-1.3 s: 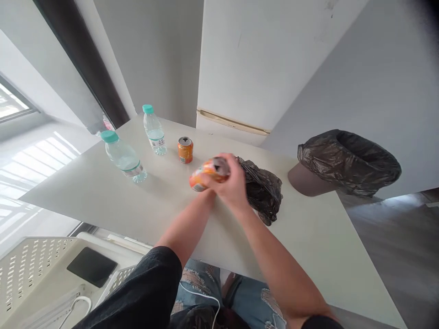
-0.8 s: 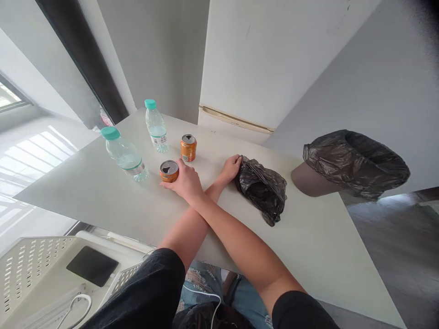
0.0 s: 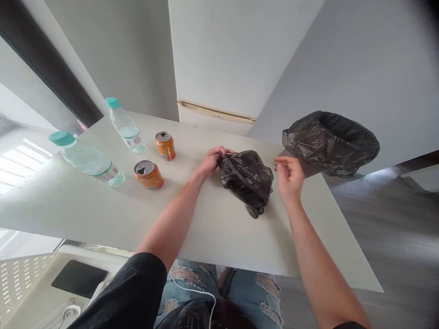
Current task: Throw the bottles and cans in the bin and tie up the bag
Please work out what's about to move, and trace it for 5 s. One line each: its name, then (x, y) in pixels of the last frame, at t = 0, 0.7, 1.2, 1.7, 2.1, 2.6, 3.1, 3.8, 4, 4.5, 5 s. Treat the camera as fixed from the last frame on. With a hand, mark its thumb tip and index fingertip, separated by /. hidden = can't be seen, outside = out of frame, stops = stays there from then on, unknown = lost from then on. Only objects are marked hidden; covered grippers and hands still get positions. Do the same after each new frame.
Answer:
crumpled black plastic bag: (246, 180) (255, 168) (246, 165) (244, 162) (237, 165) (242, 163) (252, 201) (247, 228) (250, 220) (252, 212) (245, 210)
left hand: (227, 155)/(223, 158) (222, 143)/(231, 155) (210, 137)/(222, 142) (215, 154)/(212, 139) (223, 157)/(226, 157) (227, 149)/(226, 149) (236, 248)/(243, 236) (236, 212)/(234, 212) (245, 207)/(246, 195) (247, 222)/(246, 202) (248, 227)/(256, 216)
right hand: (278, 166)/(277, 160) (282, 168)/(279, 172) (274, 167)/(275, 175) (279, 174)/(279, 170) (258, 176)/(254, 168) (255, 174)/(255, 170) (251, 258)/(245, 241) (269, 221)/(267, 215) (261, 215)/(260, 209) (274, 223)/(282, 224) (254, 228)/(257, 204)

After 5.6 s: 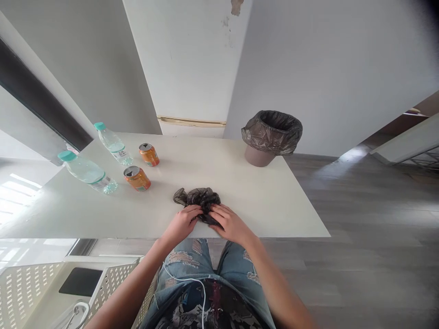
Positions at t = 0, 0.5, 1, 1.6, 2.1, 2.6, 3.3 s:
crumpled black plastic bag: (202, 201) (206, 199) (208, 197) (213, 204) (213, 198) (215, 194) (212, 194)
left hand: (197, 215)/(205, 212) (207, 213)/(209, 203) (200, 190)/(200, 189) (204, 208)/(208, 209) (207, 208)/(213, 205) (214, 198)/(214, 198) (206, 189)/(209, 192)
right hand: (212, 224)/(206, 213) (215, 202)/(211, 197) (216, 195)/(214, 196) (212, 226)/(207, 207) (216, 206)/(212, 204) (220, 195)/(216, 195) (213, 197)/(207, 191)

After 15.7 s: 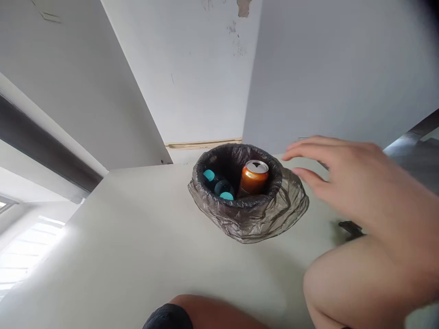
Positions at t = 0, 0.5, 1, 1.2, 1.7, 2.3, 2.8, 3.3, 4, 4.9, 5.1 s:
translucent black bin liner: (246, 194) (246, 194) (240, 191) (241, 184) (238, 169) (228, 173) (231, 166) (236, 176) (240, 172) (234, 181) (234, 180)
right hand: (297, 169)/(280, 163) (294, 188)/(276, 167) unknown

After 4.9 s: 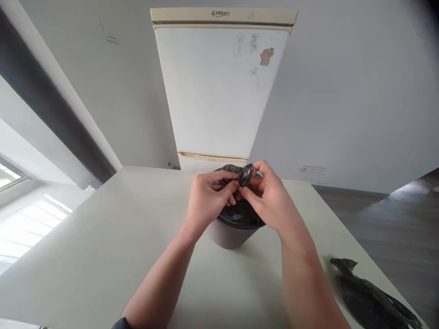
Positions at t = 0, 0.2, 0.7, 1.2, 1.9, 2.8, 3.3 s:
small mauve trash bin: (234, 219) (234, 219) (234, 219) (234, 219) (234, 219) (230, 206) (228, 201)
translucent black bin liner: (239, 199) (239, 199) (246, 204) (243, 202) (243, 202) outside (347, 241)
left hand: (240, 182)/(243, 179) (233, 182)/(240, 177) (246, 182)/(236, 200) (240, 174)/(239, 174) (251, 184)/(246, 177) unknown
right hand: (240, 187)/(250, 181) (241, 194)/(253, 186) (260, 190)/(249, 196) (253, 184)/(257, 202) (241, 199)/(246, 207) unknown

